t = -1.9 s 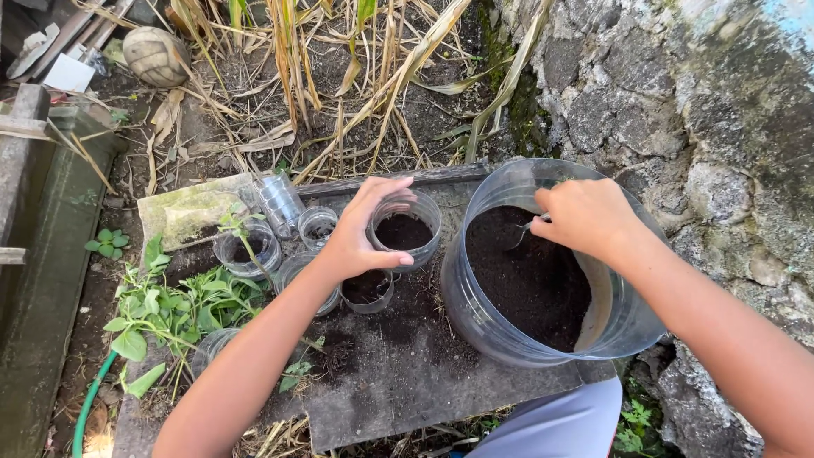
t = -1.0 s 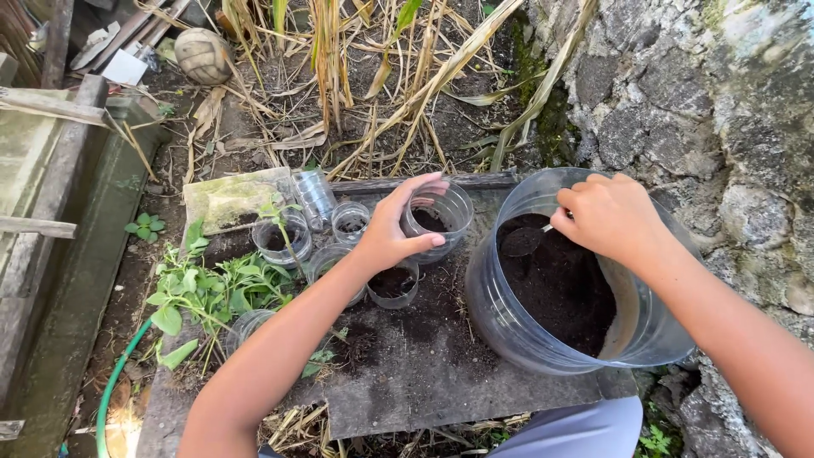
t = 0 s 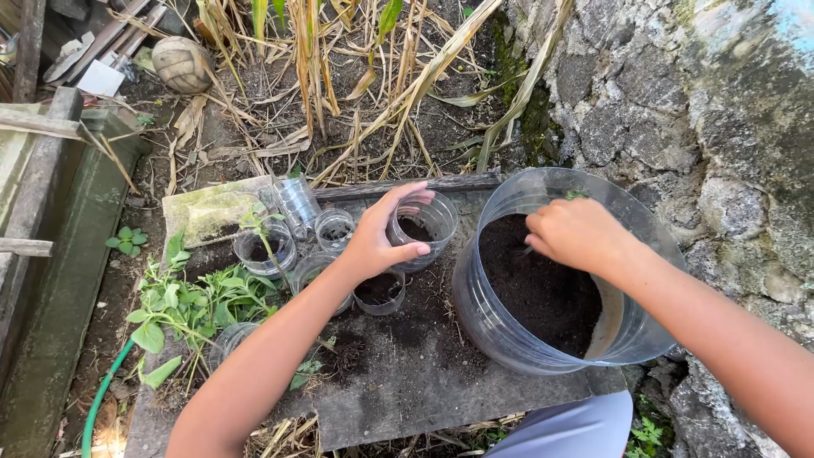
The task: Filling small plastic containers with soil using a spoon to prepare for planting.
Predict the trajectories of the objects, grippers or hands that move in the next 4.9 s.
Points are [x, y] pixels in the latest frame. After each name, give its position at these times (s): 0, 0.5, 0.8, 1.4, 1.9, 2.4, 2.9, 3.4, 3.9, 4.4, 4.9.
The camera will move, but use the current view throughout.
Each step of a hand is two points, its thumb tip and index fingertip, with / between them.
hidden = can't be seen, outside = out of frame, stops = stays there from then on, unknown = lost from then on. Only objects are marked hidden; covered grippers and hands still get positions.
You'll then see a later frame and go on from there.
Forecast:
metal spoon: [529, 249] [526, 236] [534, 220] [530, 227] [527, 228] [549, 252] [572, 241] [566, 268] [561, 296] [557, 253] [534, 221]
right hand: [530, 242]/[546, 234] [536, 226]/[544, 221] [540, 225]/[557, 213] [540, 231]/[549, 217] [539, 223]/[550, 216] [543, 260]/[556, 246] [595, 225]/[600, 232] [556, 265]/[568, 251] [568, 287]/[580, 272] [571, 248]/[594, 240] [537, 224]/[563, 213]

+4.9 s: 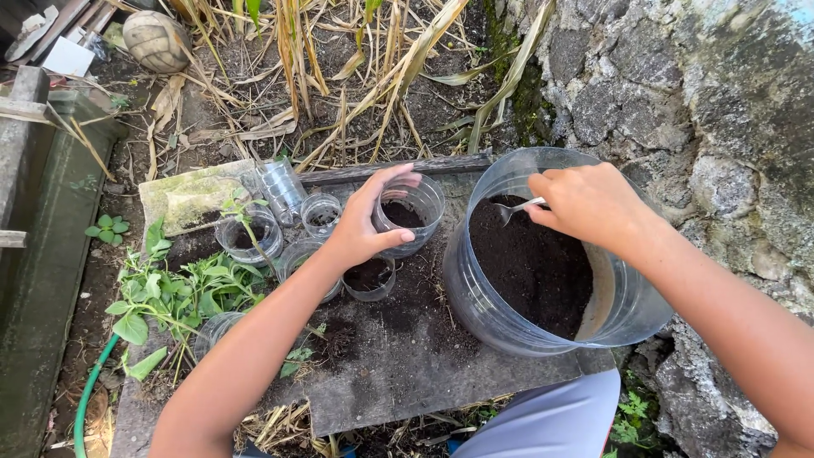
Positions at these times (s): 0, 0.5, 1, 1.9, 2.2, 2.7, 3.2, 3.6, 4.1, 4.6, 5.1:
metal spoon: [524, 205] [549, 196] [533, 203] [538, 194] [548, 179] [475, 166] [438, 179] [463, 168] [562, 203] [531, 215] [526, 210]
right hand: [527, 208]/[553, 197] [557, 199]/[577, 190] [548, 208]/[564, 197] [570, 188]/[578, 182] [580, 174]/[586, 170] [506, 156]/[519, 150] [470, 180]/[493, 182] [517, 164]/[545, 165] [576, 194]/[607, 192] [543, 213]/[561, 208] [544, 209]/[559, 202]

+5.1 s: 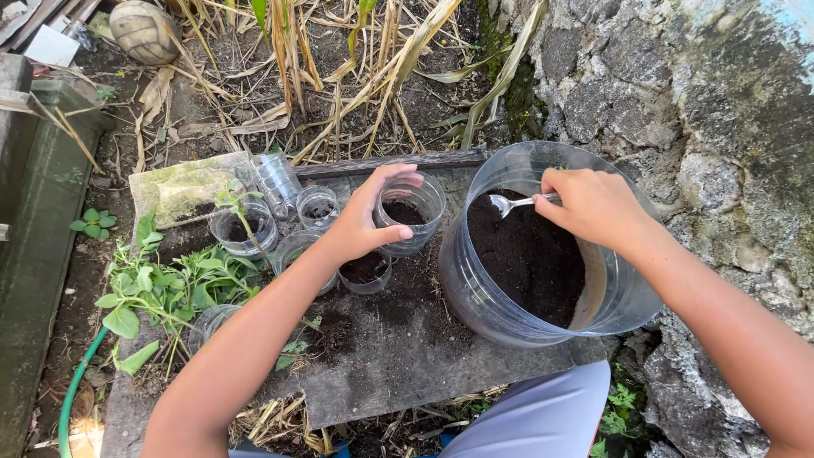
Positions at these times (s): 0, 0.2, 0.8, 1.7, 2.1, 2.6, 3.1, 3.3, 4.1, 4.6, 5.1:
metal spoon: [520, 202] [522, 200] [522, 197] [520, 210] [521, 208] [520, 204] [520, 201] [522, 201] [529, 156] [449, 177] [435, 178]
right hand: [537, 202]/[551, 195] [540, 199]/[555, 193] [539, 204]/[553, 191] [537, 214]/[551, 208] [537, 213]/[548, 207] [539, 209]/[550, 203] [541, 206]/[552, 198] [543, 205]/[554, 199] [553, 163]/[568, 157] [474, 177]/[492, 170] [475, 177]/[482, 175]

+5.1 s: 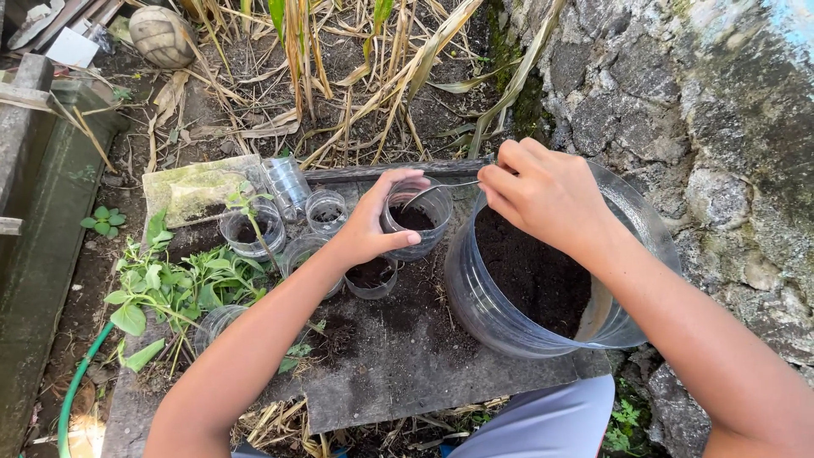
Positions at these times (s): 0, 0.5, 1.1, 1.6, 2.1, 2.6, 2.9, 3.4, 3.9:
metal spoon: [448, 186] [505, 156] [553, 206] [522, 207] [521, 207] [524, 204] [533, 196] [518, 172] [451, 188]
right hand: [487, 186]/[494, 184] [532, 164]/[548, 157] [570, 210]/[589, 205] [534, 208]/[553, 204] [532, 207]/[554, 201] [538, 190]/[562, 194] [554, 170]/[572, 181] [542, 144]/[569, 160] [462, 183]/[491, 179]

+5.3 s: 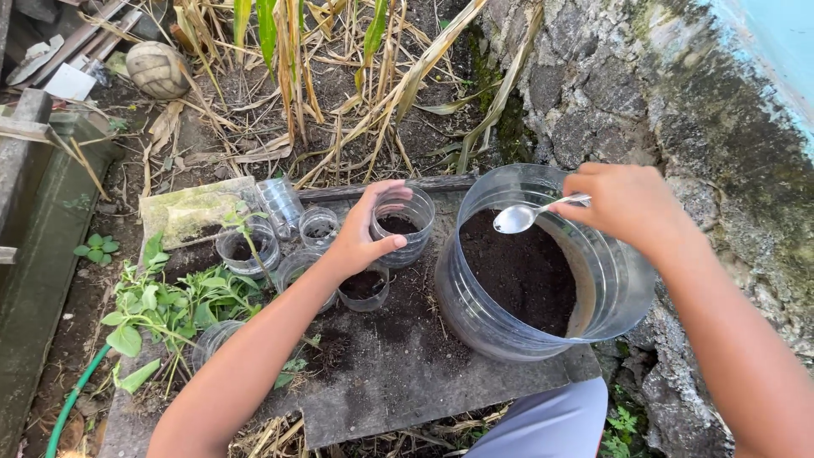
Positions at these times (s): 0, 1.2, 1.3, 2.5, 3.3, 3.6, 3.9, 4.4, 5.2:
metal spoon: [543, 209] [522, 203] [520, 207] [510, 209] [519, 191] [473, 177] [440, 196] [424, 208] [451, 189]
right hand: [552, 211]/[576, 200] [529, 202]/[550, 196] [524, 207]/[550, 202] [518, 200]/[543, 198] [531, 166]/[562, 178] [483, 148]/[517, 156] [441, 172]/[473, 165] [428, 211]/[449, 187] [464, 162]/[490, 159]

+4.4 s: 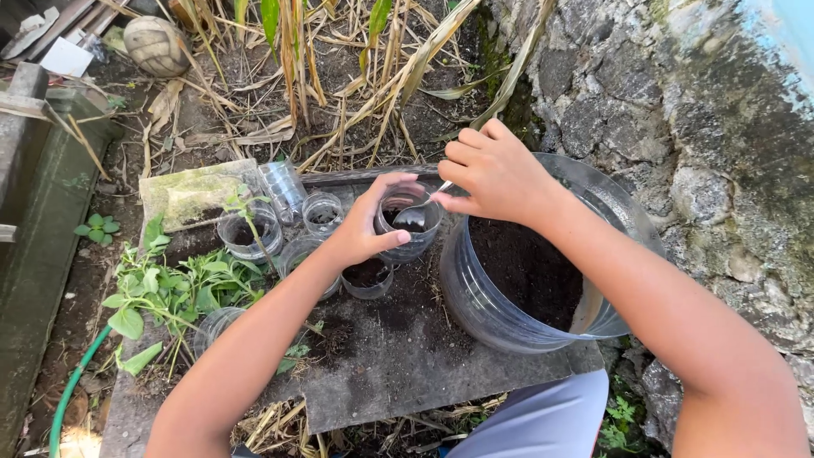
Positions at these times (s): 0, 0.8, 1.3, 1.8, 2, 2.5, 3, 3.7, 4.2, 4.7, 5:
metal spoon: [431, 198] [460, 180] [504, 202] [515, 202] [507, 206] [496, 211] [507, 192] [511, 179] [469, 171] [448, 167] [441, 165]
right hand: [435, 202]/[458, 178] [474, 152]/[501, 150] [513, 167]/[540, 173] [517, 180]/[542, 167] [510, 183]/[532, 172] [500, 184]/[517, 187] [512, 146]/[538, 166] [513, 130]/[537, 141] [485, 125]/[509, 141] [460, 156]/[492, 146] [456, 161]/[488, 149]

